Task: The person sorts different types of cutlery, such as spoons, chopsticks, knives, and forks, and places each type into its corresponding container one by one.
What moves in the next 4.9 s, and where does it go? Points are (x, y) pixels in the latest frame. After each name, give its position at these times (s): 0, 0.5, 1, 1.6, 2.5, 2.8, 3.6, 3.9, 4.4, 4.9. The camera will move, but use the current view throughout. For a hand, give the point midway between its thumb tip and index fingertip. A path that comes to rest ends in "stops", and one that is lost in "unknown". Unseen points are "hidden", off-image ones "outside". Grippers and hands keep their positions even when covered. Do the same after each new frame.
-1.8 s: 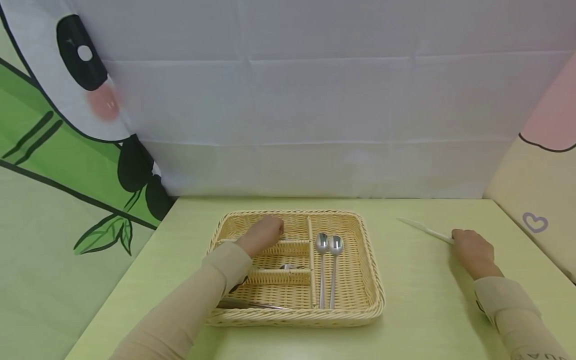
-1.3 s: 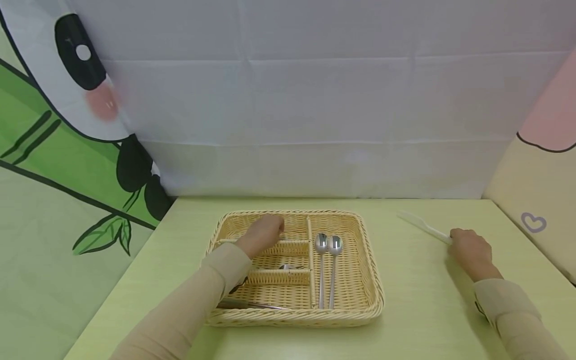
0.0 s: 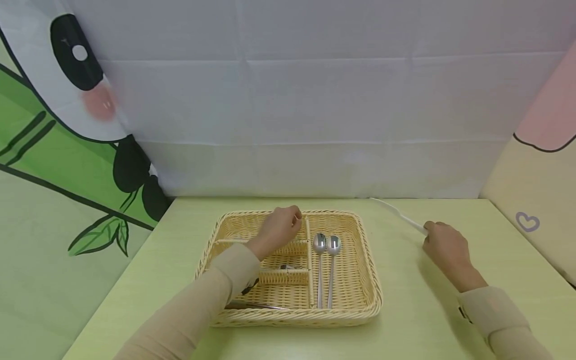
white plastic knife: (402, 216) (385, 212) (369, 213) (351, 216) (343, 212) (341, 212) (337, 209) (327, 205) (304, 200) (290, 215)
left hand: (294, 220) (305, 222) (316, 222) (327, 220) (330, 213) (328, 210) (325, 203) (316, 198) (297, 194) (284, 215)
right hand: (420, 234) (404, 230) (388, 229) (371, 233) (360, 235) (357, 236) (352, 239) (353, 243) (352, 249) (352, 251)

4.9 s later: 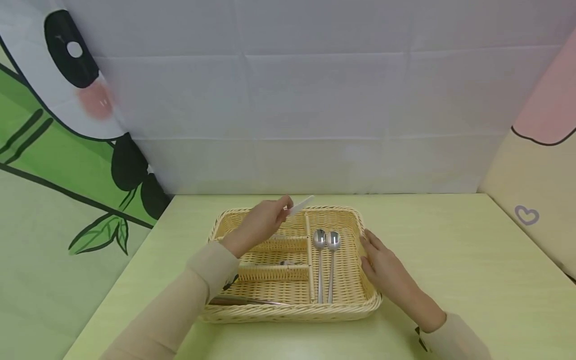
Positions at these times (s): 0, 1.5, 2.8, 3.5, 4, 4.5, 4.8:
white plastic knife: (290, 212) (274, 234) (266, 235) stops
left hand: (283, 211) (270, 232) (242, 221) (203, 233) (206, 239) stops

